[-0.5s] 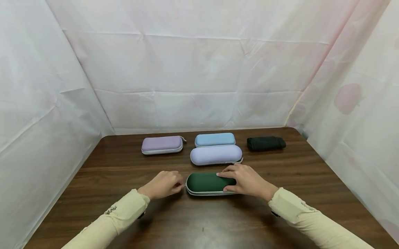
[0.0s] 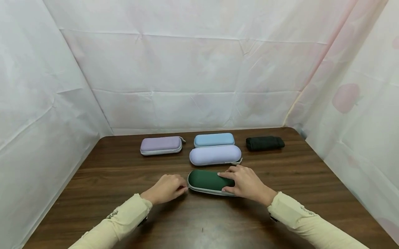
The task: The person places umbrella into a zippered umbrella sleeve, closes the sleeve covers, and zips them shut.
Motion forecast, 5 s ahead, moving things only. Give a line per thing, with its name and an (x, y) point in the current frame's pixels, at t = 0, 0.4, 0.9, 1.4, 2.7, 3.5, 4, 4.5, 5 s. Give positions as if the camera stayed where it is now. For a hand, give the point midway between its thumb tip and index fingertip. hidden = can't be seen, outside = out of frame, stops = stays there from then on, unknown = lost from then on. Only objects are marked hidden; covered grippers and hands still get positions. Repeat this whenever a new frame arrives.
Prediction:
dark green zippered umbrella case: (214, 183) (217, 185) (217, 188) (219, 190) (213, 192) (212, 190) stops
left hand: (184, 191) (194, 191) (205, 197) (203, 196) (186, 199) (180, 197) (179, 199) (182, 204) (188, 207)

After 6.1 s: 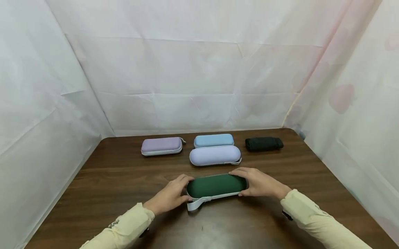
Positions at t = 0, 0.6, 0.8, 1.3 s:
dark green zippered umbrella case: (216, 186) (218, 171) stops
left hand: (192, 189) (195, 172) (196, 172) (173, 161)
right hand: (233, 185) (234, 172) (235, 171) (246, 166)

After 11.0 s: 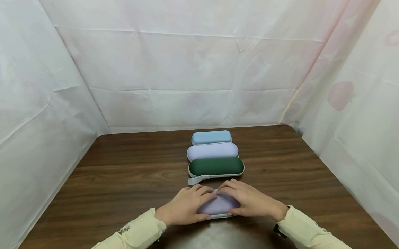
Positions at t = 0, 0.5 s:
left hand: (213, 208) (200, 193)

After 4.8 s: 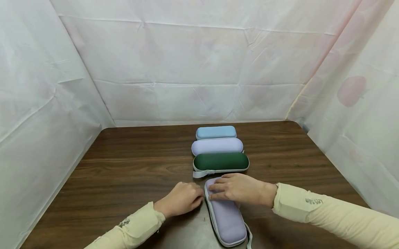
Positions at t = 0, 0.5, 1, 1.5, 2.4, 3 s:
mauve rectangular zippered umbrella case: (225, 211) (222, 211) (218, 208) (218, 201) (218, 197) (221, 198)
left hand: (200, 200) (201, 203) (195, 206) (184, 204) (190, 218) (193, 205)

